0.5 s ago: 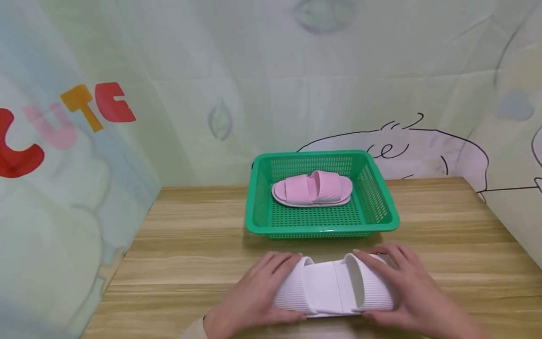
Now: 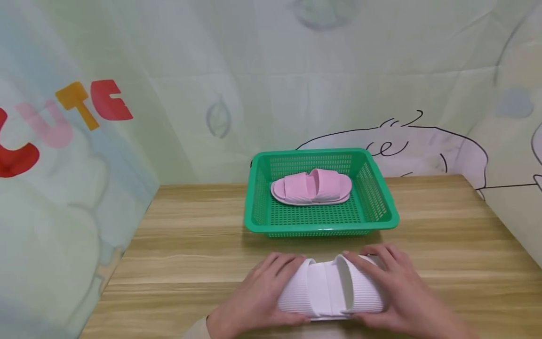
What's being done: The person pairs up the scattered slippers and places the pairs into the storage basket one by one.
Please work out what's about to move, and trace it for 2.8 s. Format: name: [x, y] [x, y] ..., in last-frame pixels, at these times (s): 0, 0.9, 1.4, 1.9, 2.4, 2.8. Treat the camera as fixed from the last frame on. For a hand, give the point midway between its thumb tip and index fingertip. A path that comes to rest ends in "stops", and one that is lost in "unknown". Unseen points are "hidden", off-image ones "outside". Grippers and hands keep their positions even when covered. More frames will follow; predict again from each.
white ribbed slipper: [303, 289] [309, 294] [309, 296] [312, 294] [325, 274] [337, 258]
white ribbed slipper: [354, 286] [341, 291] [341, 295] [348, 291] [364, 277] [377, 262]
left hand: [297, 285] [309, 288] [310, 302] [313, 294] [281, 253] [269, 244]
right hand: [333, 281] [315, 291] [314, 294] [323, 292] [341, 279] [354, 265]

